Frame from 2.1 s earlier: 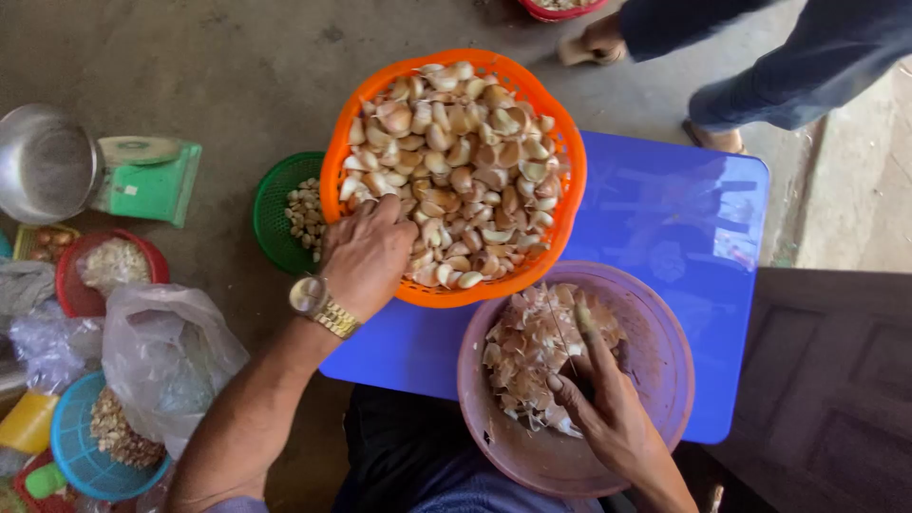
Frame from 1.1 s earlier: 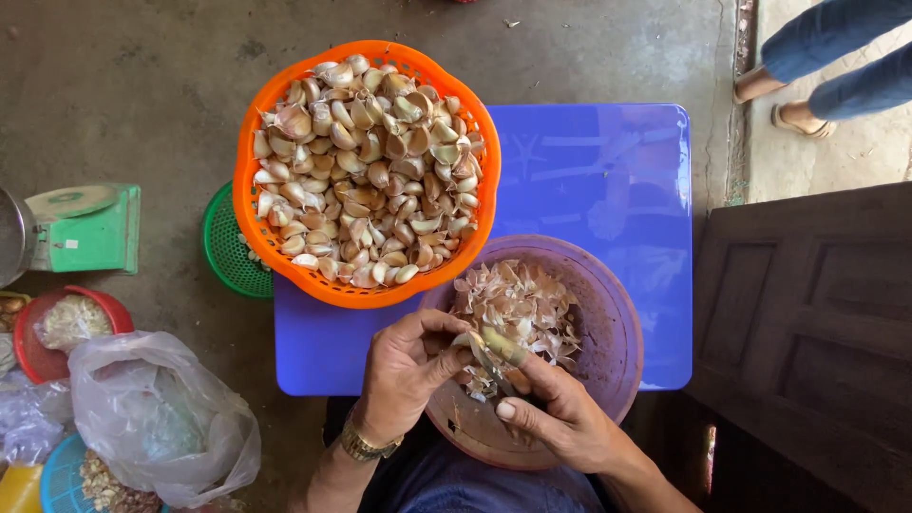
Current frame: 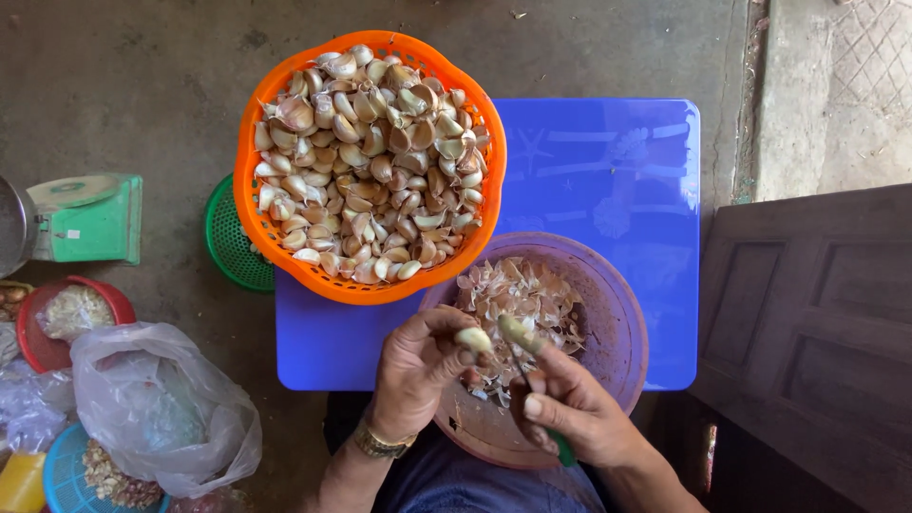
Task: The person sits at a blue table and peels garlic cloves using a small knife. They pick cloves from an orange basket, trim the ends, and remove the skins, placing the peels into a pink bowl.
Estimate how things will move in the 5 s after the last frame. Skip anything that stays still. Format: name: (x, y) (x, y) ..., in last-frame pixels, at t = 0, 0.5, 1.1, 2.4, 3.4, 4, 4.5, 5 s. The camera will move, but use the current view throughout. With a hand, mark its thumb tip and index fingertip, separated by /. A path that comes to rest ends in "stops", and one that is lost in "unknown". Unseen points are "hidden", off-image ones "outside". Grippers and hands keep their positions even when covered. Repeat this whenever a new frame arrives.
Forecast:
small green-handled knife: (532, 390) (521, 386) (518, 379) (513, 387) (528, 380) (537, 353) (537, 351) (513, 368)
garlic clove: (473, 339) (481, 338) (482, 336) (477, 342) (467, 338) (211, 280) hidden hidden
left hand: (473, 360)/(471, 327) (475, 348)/(483, 322) (485, 353)/(478, 324) (487, 361)/(477, 334) (461, 345)/(468, 321) (205, 282)/(191, 271) (335, 225)/(320, 211) (368, 225)/(365, 218)
right hand: (526, 405)/(506, 321) (515, 392)/(493, 323) (515, 389)/(491, 334) (504, 404)/(487, 332) (519, 370)/(505, 311) (530, 354)/(514, 304) (515, 359)/(501, 321) (495, 368)/(485, 305)

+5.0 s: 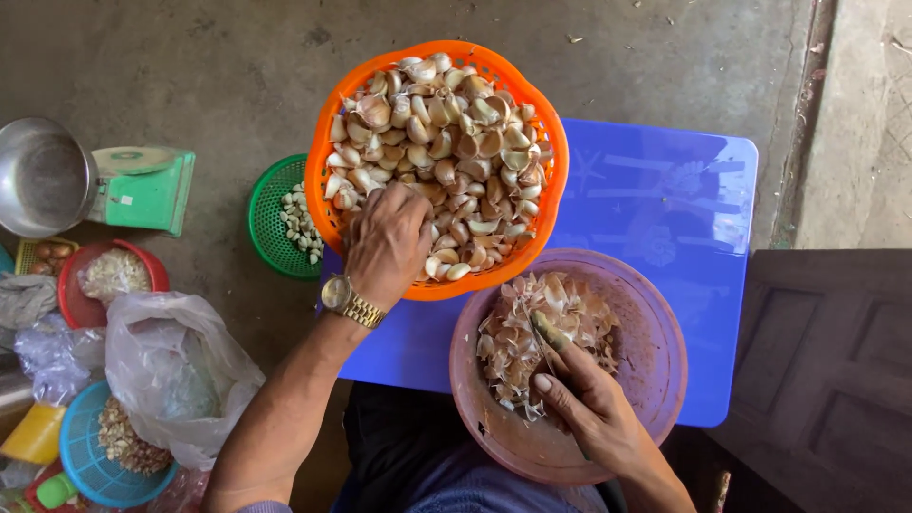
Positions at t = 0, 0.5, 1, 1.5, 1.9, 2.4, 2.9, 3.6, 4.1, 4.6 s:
small green-handled knife: (556, 379) (560, 396) (545, 395) (559, 387) (567, 395) (554, 394) (559, 387) (551, 394) (567, 378) (579, 388)
garlic clove: hidden (488, 307) (518, 345) (531, 347) (503, 337) (517, 340) (522, 343) (513, 336) (518, 346) (525, 345)
left hand: (422, 223)/(421, 216) (497, 312)/(493, 300) (523, 363)/(511, 348) (534, 369)/(520, 346) (490, 341)/(496, 323) (514, 361)/(512, 336) (517, 354)/(514, 326) (517, 348)/(509, 332) (527, 356)/(517, 343) (527, 356)/(530, 342)
right hand: (539, 377)/(532, 314) (561, 392)/(541, 328) (538, 410)/(527, 339) (557, 399)/(544, 347) (560, 403)/(551, 327) (550, 407)/(526, 347) (556, 400)/(539, 340) (547, 405)/(523, 343) (542, 389)/(557, 306) (564, 365)/(593, 289)

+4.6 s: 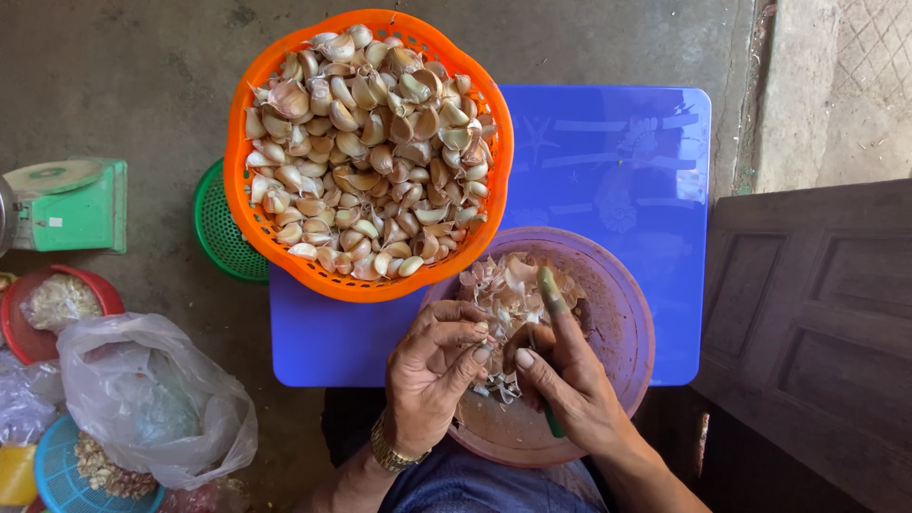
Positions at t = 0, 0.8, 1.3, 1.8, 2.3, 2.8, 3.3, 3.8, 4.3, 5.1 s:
small green-handled knife: (542, 378) (516, 377) (536, 372) (527, 384) (544, 352) (526, 383) (511, 381) (525, 382) (533, 372) (547, 349)
garlic clove: (482, 341) (481, 343) (464, 330) (476, 336) (511, 369) (483, 344) (484, 344) (484, 345) (320, 321) hidden
left hand: (485, 352)/(486, 337) (491, 360)/(480, 345) (449, 331)/(461, 322) (472, 340)/(470, 326) (509, 382)/(501, 370) (476, 362)/(470, 349) (483, 362)/(468, 358) (478, 358)/(464, 359) (311, 327)/(307, 336) (336, 226)/(352, 221)
right hand: (524, 356)/(548, 271) (512, 395)/(489, 330) (527, 367)/(512, 301) (527, 398)/(501, 328) (515, 371)/(528, 281) (525, 391)/(507, 319) (507, 403)/(493, 326) (521, 390)/(493, 326) (528, 377)/(514, 308) (511, 355)/(499, 320)

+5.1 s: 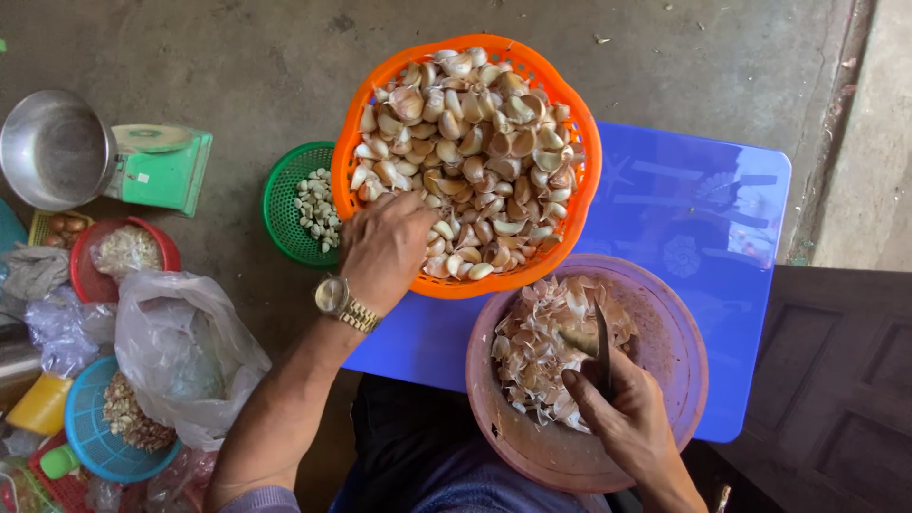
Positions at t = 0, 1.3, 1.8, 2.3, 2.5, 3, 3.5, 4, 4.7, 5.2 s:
small green-handled knife: (604, 373) (566, 413) (564, 399) (578, 407) (588, 421) (579, 403) (592, 410) (587, 399) (578, 373) (589, 384)
garlic clove: hidden (543, 362) (545, 359) (544, 355) (530, 345) (547, 349) (536, 353) (519, 349) hidden hidden
left hand: (419, 221)/(435, 219) (546, 377)/(537, 357) (553, 377)/(542, 363) (559, 382)/(548, 347) (525, 351)/(537, 328) (535, 358)/(540, 337) (531, 363)/(537, 342) (518, 371)/(510, 341) (436, 155)/(449, 129) (490, 249)/(497, 237)
right hand: (568, 372)/(558, 336) (558, 428)/(549, 351) (559, 413)/(547, 349) (571, 413)/(554, 350) (584, 434)/(568, 367) (571, 413)/(565, 358) (585, 422)/(571, 348) (577, 391)/(575, 322) (572, 374)/(559, 316) (582, 381)/(567, 316)

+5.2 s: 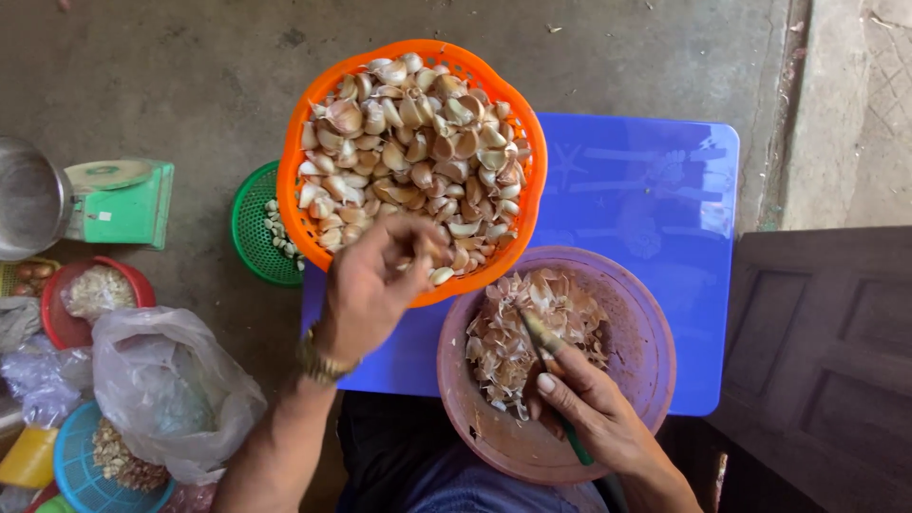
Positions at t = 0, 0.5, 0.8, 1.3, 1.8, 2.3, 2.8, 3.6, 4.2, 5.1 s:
small green-handled knife: (551, 378) (541, 400) (535, 395) (546, 390) (567, 380) (547, 395) (560, 381) (540, 397) (536, 387) (554, 371)
garlic clove: (432, 249) (498, 347) (501, 344) (509, 350) (486, 333) (510, 353) (512, 349) (508, 354) (506, 357) (434, 337)
left hand: (434, 256)/(439, 243) (504, 369)/(491, 340) (513, 371)/(500, 349) (513, 372)/(504, 341) (475, 341)/(483, 315) (502, 361)/(506, 340) (506, 362)/(511, 333) (514, 372)/(502, 349) (521, 376)/(506, 349) (419, 332)/(445, 315)
right hand: (543, 376)/(526, 313) (531, 415)/(519, 334) (528, 413)/(517, 339) (540, 397)/(525, 338) (558, 385)/(563, 304) (542, 408)/(515, 345) (553, 387)/(542, 322) (533, 416)/(513, 343) (532, 402)/(517, 358) (545, 368)/(540, 302)

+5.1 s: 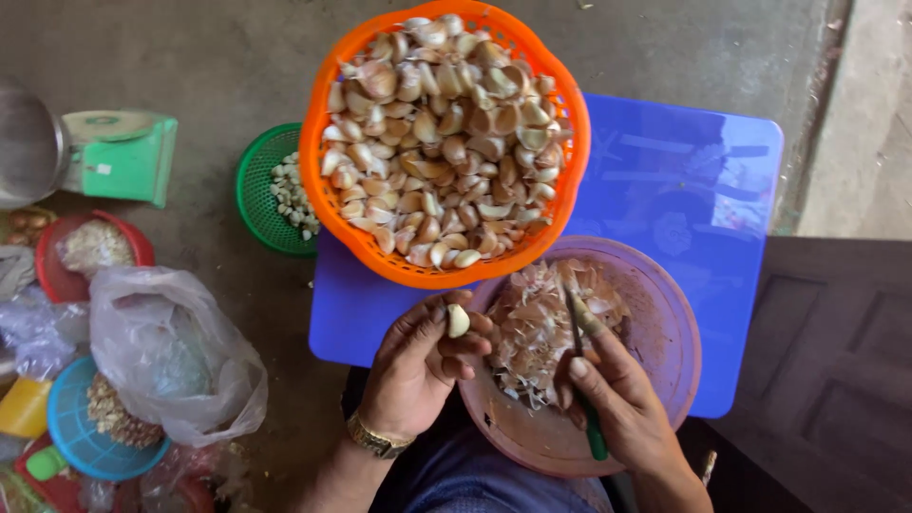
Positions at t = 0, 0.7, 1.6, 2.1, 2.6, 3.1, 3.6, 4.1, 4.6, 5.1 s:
small green-handled knife: (581, 365) (611, 361) (567, 374) (555, 385) (557, 387) (568, 382) (589, 378) (571, 388) (580, 387) (564, 393)
garlic clove: hidden hidden (481, 270) (528, 337) (535, 339) (543, 353) (516, 320) (535, 337) (528, 339) (535, 343)
left hand: (442, 315)/(469, 299) (382, 170)/(368, 155) (486, 292)/(493, 248) (533, 359)/(524, 338) (539, 358)/(530, 344) (534, 368)/(524, 356) (497, 320)/(518, 299) (527, 348)/(529, 312) (525, 352)/(527, 334) (539, 363)/(529, 346)
right hand: (574, 361)/(569, 292) (573, 356)/(567, 348) (559, 376)/(554, 303) (549, 407)/(542, 331) (551, 408)/(545, 330) (562, 390)/(536, 337) (581, 387)/(574, 331) (565, 400)/(551, 327) (572, 382)/(581, 303) (557, 411)/(537, 339)

